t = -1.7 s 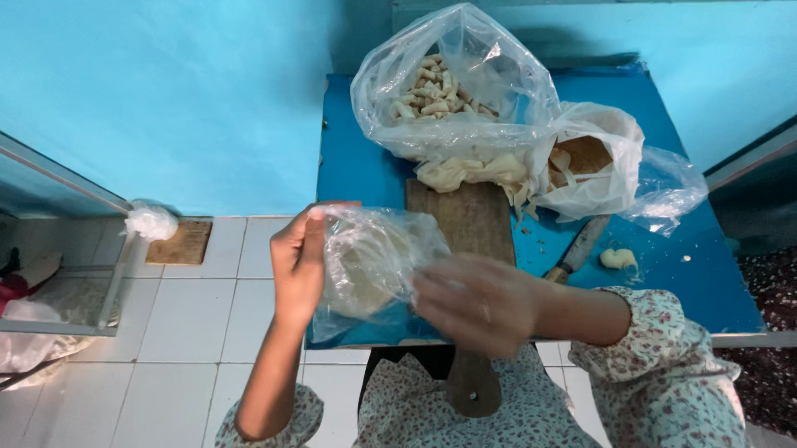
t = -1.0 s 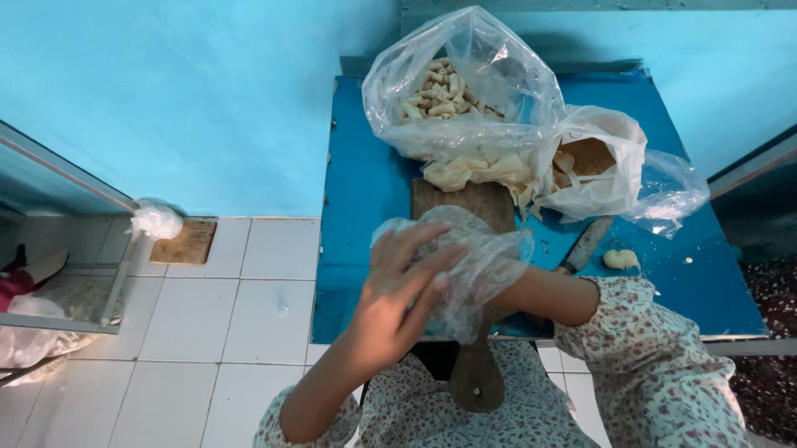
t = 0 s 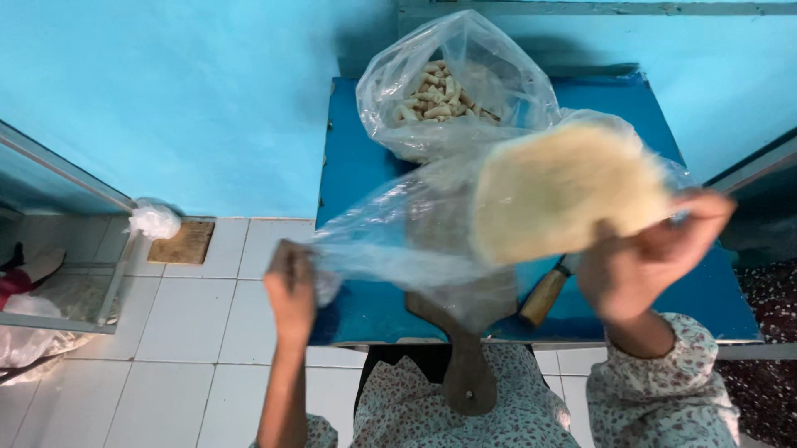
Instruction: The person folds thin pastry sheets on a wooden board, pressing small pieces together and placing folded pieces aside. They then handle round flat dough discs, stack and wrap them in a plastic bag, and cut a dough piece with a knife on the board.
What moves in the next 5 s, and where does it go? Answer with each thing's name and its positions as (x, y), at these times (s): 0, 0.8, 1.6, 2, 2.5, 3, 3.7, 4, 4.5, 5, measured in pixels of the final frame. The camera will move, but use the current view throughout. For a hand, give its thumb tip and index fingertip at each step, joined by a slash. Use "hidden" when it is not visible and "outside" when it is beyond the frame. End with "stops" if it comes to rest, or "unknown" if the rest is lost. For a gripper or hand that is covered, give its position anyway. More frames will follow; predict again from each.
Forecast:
small clear plastic bag: (411, 236) (436, 210) (375, 167) stops
stack of round pastry sheets: (567, 193) (574, 225) (516, 259) (450, 237) (470, 214) (480, 220) (466, 230) (445, 220) (407, 224) (342, 239)
thin round pastry sheet: hidden hidden hidden hidden hidden hidden hidden (478, 218) (462, 222) (470, 223)
left hand: (299, 258)/(310, 261) (372, 198)/(376, 185) (342, 162)/(351, 160) (435, 263)/(440, 238) (441, 232)/(463, 225) (461, 252)/(479, 234) (459, 241)/(460, 238) (420, 215)/(432, 205) (366, 222)/(376, 207) (296, 235)/(303, 219)
right hand: (608, 228)/(669, 210) (619, 212)/(650, 152) (550, 261)/(569, 193) (499, 234)/(543, 189) (463, 261)/(486, 214) (476, 258)/(509, 209) (476, 240)/(500, 185) (485, 231)/(504, 177) (483, 235)/(492, 182) (513, 226)/(518, 175)

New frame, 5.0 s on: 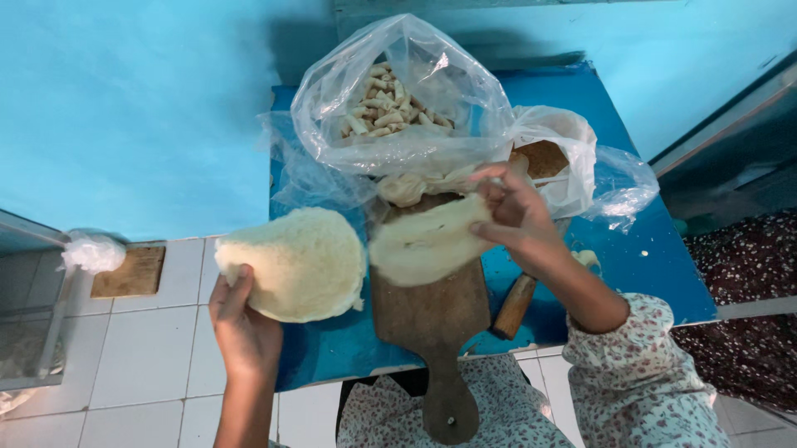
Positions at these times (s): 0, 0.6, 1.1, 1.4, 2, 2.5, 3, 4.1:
stack of round pastry sheets: (296, 265) (264, 288) (325, 287) (404, 289) (417, 281) (433, 278) (411, 288) (318, 324)
thin round pastry sheet: (430, 240) (420, 263) (421, 265) (418, 250) stops
left hand: (242, 270)/(250, 248) (225, 297)/(223, 268) (288, 323)/(299, 297) (390, 318)/(389, 286) (413, 313)/(409, 300) (437, 326)/(433, 312) (404, 304)/(402, 300) (267, 355)/(268, 317)
right hand: (475, 234)/(474, 181) (442, 246)/(434, 206) (454, 235)/(455, 189) (416, 338)/(417, 295) (434, 314)/(436, 268) (443, 311)/(454, 260) (441, 303)/(442, 257) (452, 260)/(449, 217)

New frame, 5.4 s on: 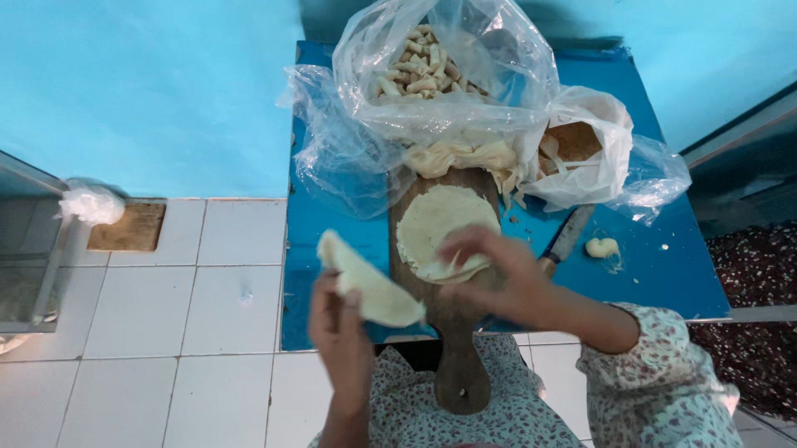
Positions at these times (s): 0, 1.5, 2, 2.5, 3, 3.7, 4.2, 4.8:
stack of round pastry sheets: (370, 286) (397, 279) (412, 277) (337, 278) (308, 276) (350, 278) stops
thin round pastry sheet: hidden hidden hidden (420, 252) (506, 211) (398, 253) (407, 278) (411, 284)
left hand: (350, 292)/(347, 280) (370, 280)/(370, 279) (397, 289)/(393, 276) (289, 289)/(285, 288) (341, 282)/(336, 271) (404, 265)/(361, 235) (427, 289)/(408, 281) (441, 328)/(432, 318)
right hand: (447, 294)/(445, 250) (433, 269)/(440, 226) (424, 271)/(432, 204) (452, 232)/(467, 172) (522, 192)/(545, 133) (446, 251)/(450, 193) (431, 278)/(432, 222) (443, 323)/(462, 255)

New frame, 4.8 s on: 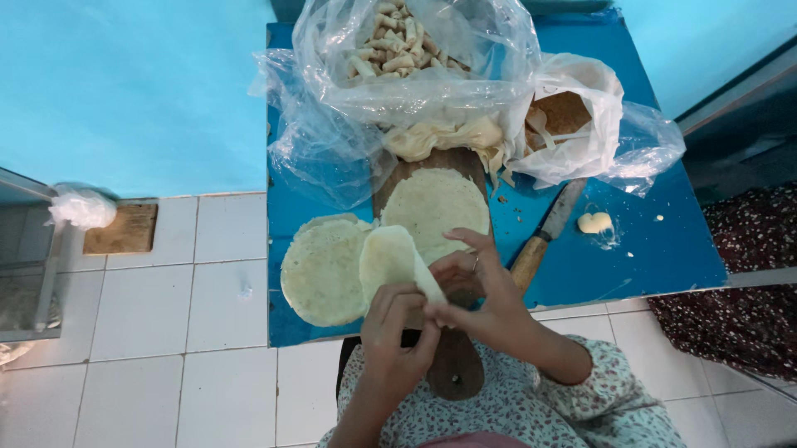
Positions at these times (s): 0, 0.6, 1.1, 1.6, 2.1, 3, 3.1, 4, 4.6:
thin round pastry sheet: (398, 271) (415, 301) (435, 323) (428, 311) (425, 340) (414, 353) (414, 350) (494, 305) (499, 338)
thin round pastry sheet: hidden hidden hidden hidden hidden hidden hidden (285, 259) (348, 262)
left hand: (431, 314)/(421, 304) (410, 295)/(401, 299) (416, 323)/(411, 310) (384, 323)/(387, 308) (432, 339)/(413, 325) (385, 336)/(393, 313) (373, 332)/(380, 311) (248, 246)/(272, 242) (479, 329)/(478, 301)
right hand: (434, 308)/(449, 238) (448, 295)/(465, 247) (447, 313)/(460, 254) (465, 304)/(485, 260) (450, 371)/(456, 282) (428, 344)/(435, 266) (428, 345)/(426, 271) (517, 298)/(535, 243) (525, 326)/(526, 279)

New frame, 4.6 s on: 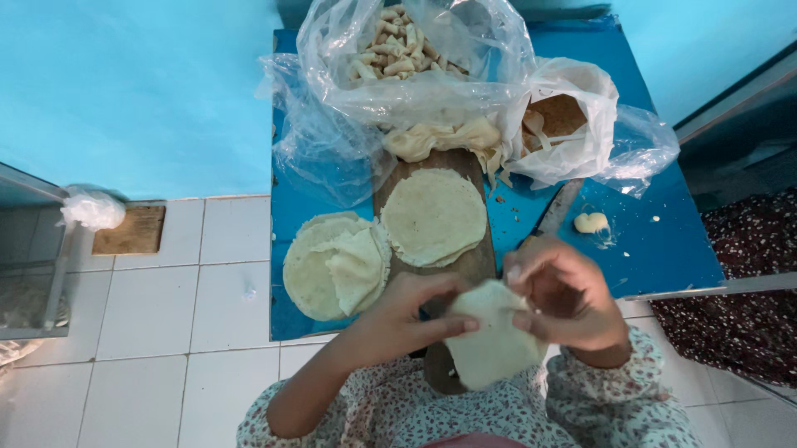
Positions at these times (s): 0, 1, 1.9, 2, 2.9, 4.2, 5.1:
thin round pastry sheet: (494, 333) (434, 209) (431, 205) (431, 206) (431, 207) (434, 213) (434, 213)
thin round pastry sheet: (356, 266) (356, 266) (356, 266) (356, 266) (356, 266) (358, 256) (426, 349)
left hand: (475, 325)/(475, 298) (395, 187)/(387, 168) (428, 267)/(428, 256) (430, 272)/(427, 255) (426, 271)/(423, 259) (376, 298)/(356, 273) (390, 317)/(381, 303)
right hand: (520, 322)/(520, 275) (457, 186)/(459, 147) (458, 264)/(443, 236) (455, 257)/(441, 228) (461, 265)/(449, 233) (463, 256)/(461, 240) (418, 329)/(373, 246)

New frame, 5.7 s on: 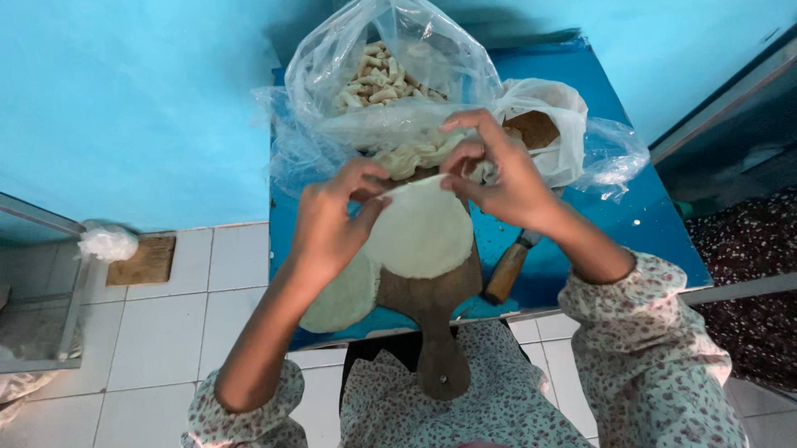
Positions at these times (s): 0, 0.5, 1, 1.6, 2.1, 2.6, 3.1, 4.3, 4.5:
stack of round pastry sheets: (337, 292) (337, 292) (337, 292) (325, 276) (335, 299) (352, 305) (375, 296) (388, 302) (387, 303)
left hand: (386, 200)/(381, 176) (396, 276)/(404, 262) (365, 299)/(352, 280) (358, 279)/(354, 275) (334, 298)/(339, 301) (358, 303)/(361, 301) (380, 297)/(383, 291) (410, 332)/(410, 326) (405, 334)/(406, 327)
right hand: (444, 185)/(447, 130) (460, 261)/(455, 247) (487, 267)/(475, 247) (429, 287)/(414, 270) (374, 310)/(352, 305) (370, 293)/(373, 279) (392, 291)/(392, 251) (444, 336)/(464, 297) (443, 339)/(462, 297)

